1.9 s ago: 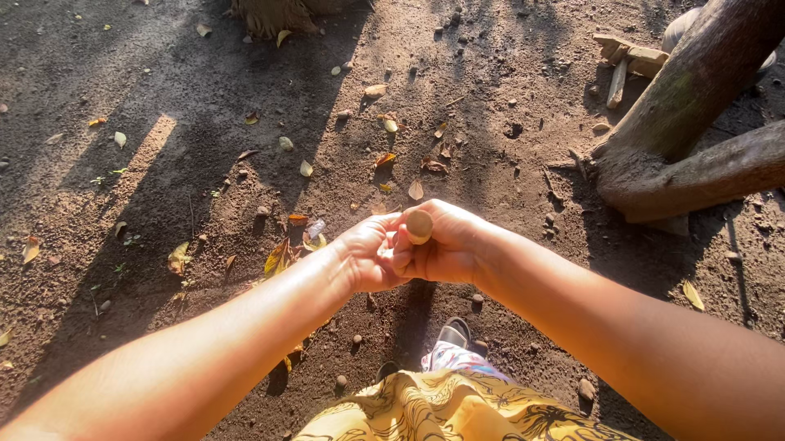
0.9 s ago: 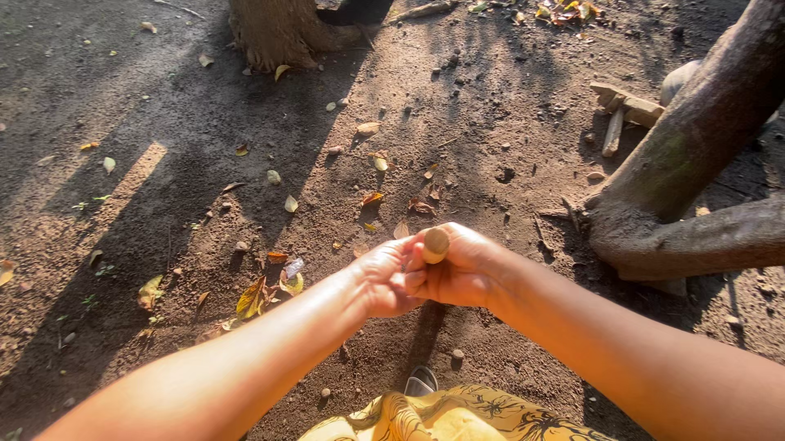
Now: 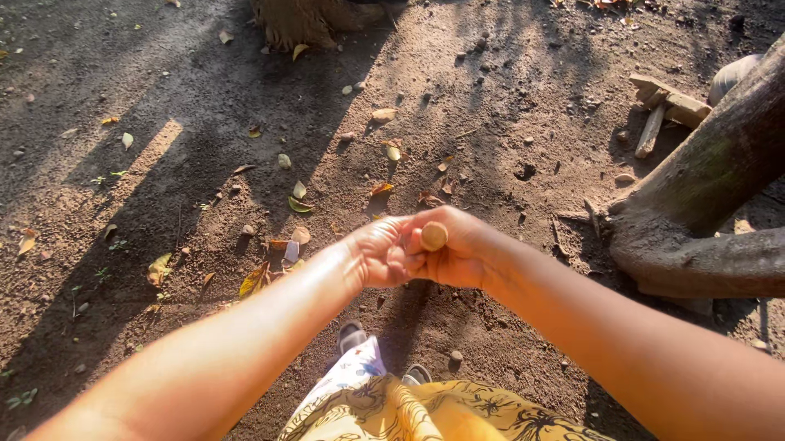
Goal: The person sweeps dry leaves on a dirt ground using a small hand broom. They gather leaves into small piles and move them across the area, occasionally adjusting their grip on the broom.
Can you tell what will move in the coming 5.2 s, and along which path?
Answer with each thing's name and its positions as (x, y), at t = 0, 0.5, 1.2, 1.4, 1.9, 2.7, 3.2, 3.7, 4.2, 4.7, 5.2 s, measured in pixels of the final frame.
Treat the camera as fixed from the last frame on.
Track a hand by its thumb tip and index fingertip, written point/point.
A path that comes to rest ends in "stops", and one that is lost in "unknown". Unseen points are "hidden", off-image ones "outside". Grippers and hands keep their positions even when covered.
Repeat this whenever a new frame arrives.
small broom with wooden handle: (430, 239) (435, 207) (402, 176) (378, 154) (475, 160) (441, 105) (467, 125) (392, 123) (395, 106) (380, 109) (370, 73)
pile of dry leaves: (272, 269) (293, 305) stops
left hand: (428, 217)/(429, 234) (427, 188)/(430, 199) (393, 175)/(397, 180) (383, 158)/(391, 153) (461, 135)/(471, 158) (455, 76)/(469, 109) (491, 104)/(501, 139) (410, 113)/(422, 122) (412, 103)/(421, 104) (385, 106)/(382, 107) (375, 83)/(381, 83)
right hand: (408, 228)/(402, 231) (434, 205)/(420, 205) (373, 169)/(370, 167) (377, 152)/(368, 153) (456, 147)/(458, 157) (493, 49)/(445, 107) (504, 106)/(474, 153) (417, 111)/(402, 141) (422, 86)/(412, 109) (391, 79)/(380, 122) (382, 79)/(372, 104)

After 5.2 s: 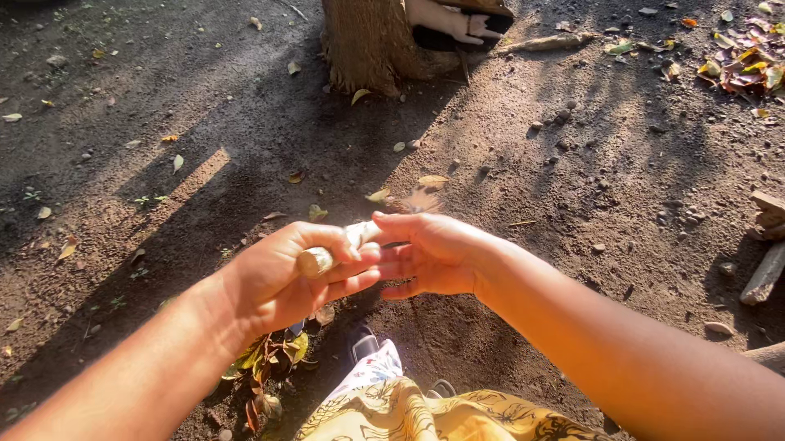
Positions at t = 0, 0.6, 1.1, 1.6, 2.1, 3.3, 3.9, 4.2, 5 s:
small broom with wooden handle: (353, 238) (295, 213) (336, 167) (295, 183) (280, 154) (376, 45) (383, 53) (361, 41) (403, 30)
left hand: (354, 256)/(368, 247) (305, 211)/(311, 208) (353, 162)/(363, 162) (307, 180)/(315, 176) (293, 152)/(302, 147) (381, 30)/(392, 34) (388, 44)/(393, 44) (375, 29)/(378, 28) (413, 19)/(419, 19)
right hand: (382, 217)/(366, 243) (315, 204)/(309, 216) (362, 153)/(355, 164) (313, 177)/(317, 184) (294, 140)/(295, 147) (382, 47)/(372, 65) (383, 58)/(373, 76) (349, 39)/(336, 55) (410, 36)/(400, 53)

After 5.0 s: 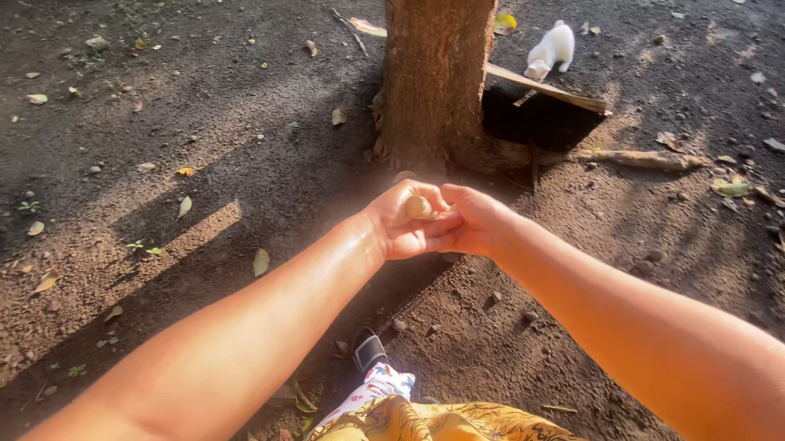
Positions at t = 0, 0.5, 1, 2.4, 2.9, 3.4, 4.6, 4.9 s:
small broom with wooden handle: (423, 211) (312, 180) (379, 158) (200, 151) (256, 135) (254, 88) (254, 61) (219, 85)
left hand: (441, 202)/(451, 200) (328, 173)/(346, 170) (392, 148)/(399, 150) (218, 130)/(227, 125) (270, 124)/(274, 126) (267, 74)/(265, 72) (262, 46)/(268, 52) (225, 67)/(228, 70)
right hand: (444, 186)/(424, 202) (332, 152)/(308, 179) (404, 144)/(389, 158) (226, 120)/(204, 141) (278, 125)/(274, 139) (256, 80)/(246, 95) (260, 66)/(258, 79) (212, 83)/(216, 94)

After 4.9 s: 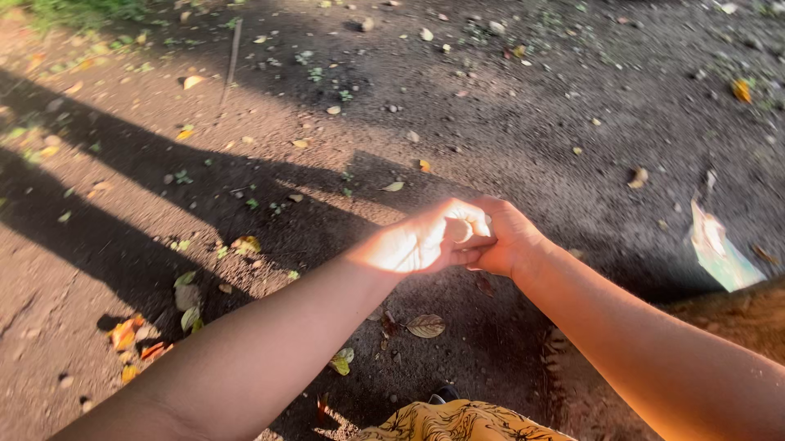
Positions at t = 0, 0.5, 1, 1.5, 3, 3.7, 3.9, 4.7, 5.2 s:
small broom with wooden handle: (461, 229) (437, 245) (392, 339) (335, 335) (350, 294) (352, 371) (372, 377) (426, 349) (452, 374)
left hand: (482, 222)/(485, 221) (400, 246)/(411, 258) (352, 320)/(361, 332) (308, 325)/(334, 320) (307, 299)/(344, 308) (302, 363)/(327, 375) (310, 362)/(339, 380) (375, 362)/(398, 370) (406, 363)/(436, 367)
right hand: (469, 204)/(464, 211) (412, 246)/(408, 240) (374, 362)/(367, 366) (326, 370)/(289, 372) (321, 301)/(304, 307) (327, 382)/(303, 378) (355, 386)/(336, 393) (409, 349)/(417, 365) (447, 361)/(447, 368)

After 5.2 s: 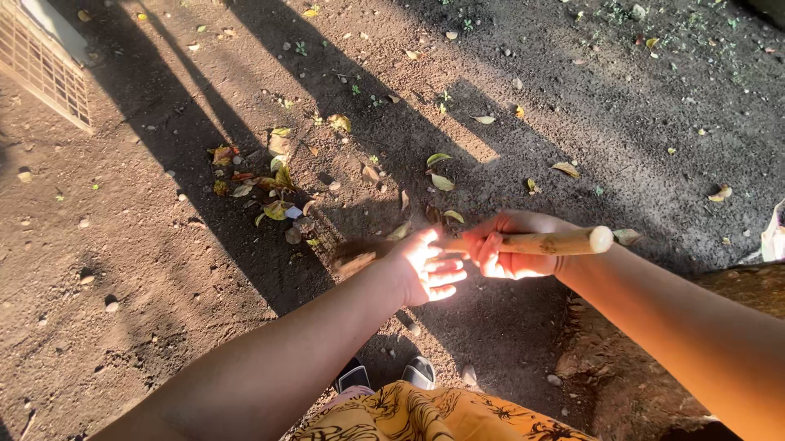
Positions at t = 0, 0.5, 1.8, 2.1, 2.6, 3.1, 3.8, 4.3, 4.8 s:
small broom with wooden handle: (472, 245) (499, 209) (508, 250) (563, 264) (452, 222) (353, 227) (336, 190) (366, 175) (341, 142)
pile of dry leaves: (260, 186) (260, 186) (260, 186) (260, 186) (260, 186) (260, 186) (219, 164) (248, 163) (233, 149)
left hand: (437, 228)/(455, 251) (447, 227)/(449, 253) (489, 239)/(487, 268) (514, 255)/(512, 287) (418, 213)/(427, 240) (321, 203)/(343, 227) (307, 186)/(331, 212) (310, 171)/(326, 200) (316, 156)/(331, 187)
right hand: (473, 233)/(469, 241) (490, 223)/(498, 233) (517, 240)/(502, 252) (572, 258)/(563, 266) (446, 215)/(444, 221) (349, 212)/(344, 221) (329, 181)/(330, 188) (365, 169)/(362, 177) (333, 133)/(333, 147)

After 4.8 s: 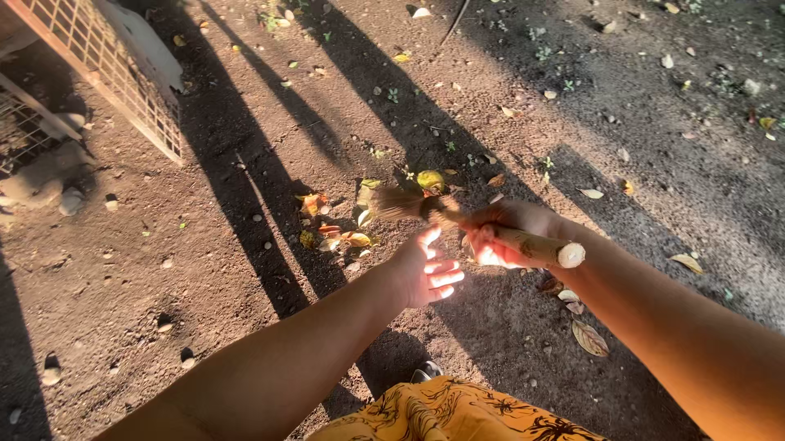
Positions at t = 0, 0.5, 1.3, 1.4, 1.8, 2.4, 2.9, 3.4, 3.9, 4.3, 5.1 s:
small broom with wooden handle: (476, 224) (438, 241) (401, 238) (396, 243) (483, 231) (531, 254) (510, 230) (488, 225) (437, 211) (388, 205) (434, 201)
pile of dry leaves: (356, 218) (381, 199) (429, 171) (429, 171) (430, 173) (444, 175) (433, 168) (426, 156) (426, 156) (426, 156) (413, 157)
left hand: (436, 228)/(438, 256) (418, 221)/(425, 249) (397, 213)/(413, 240) (394, 213)/(408, 249) (422, 219)/(425, 245) (459, 231)/(466, 254) (458, 232)/(460, 254) (439, 216)/(443, 235) (429, 207)/(428, 225) (379, 212)/(396, 218) (389, 222)/(396, 235)
right hand: (468, 212)/(467, 228) (448, 236)/(439, 240) (406, 228)/(397, 237) (402, 233)/(393, 243) (480, 224)/(476, 228) (547, 243)/(531, 254) (507, 227)/(508, 236) (482, 231)/(474, 233) (433, 206)/(426, 212) (394, 195)/(376, 203) (441, 192)/(432, 201)

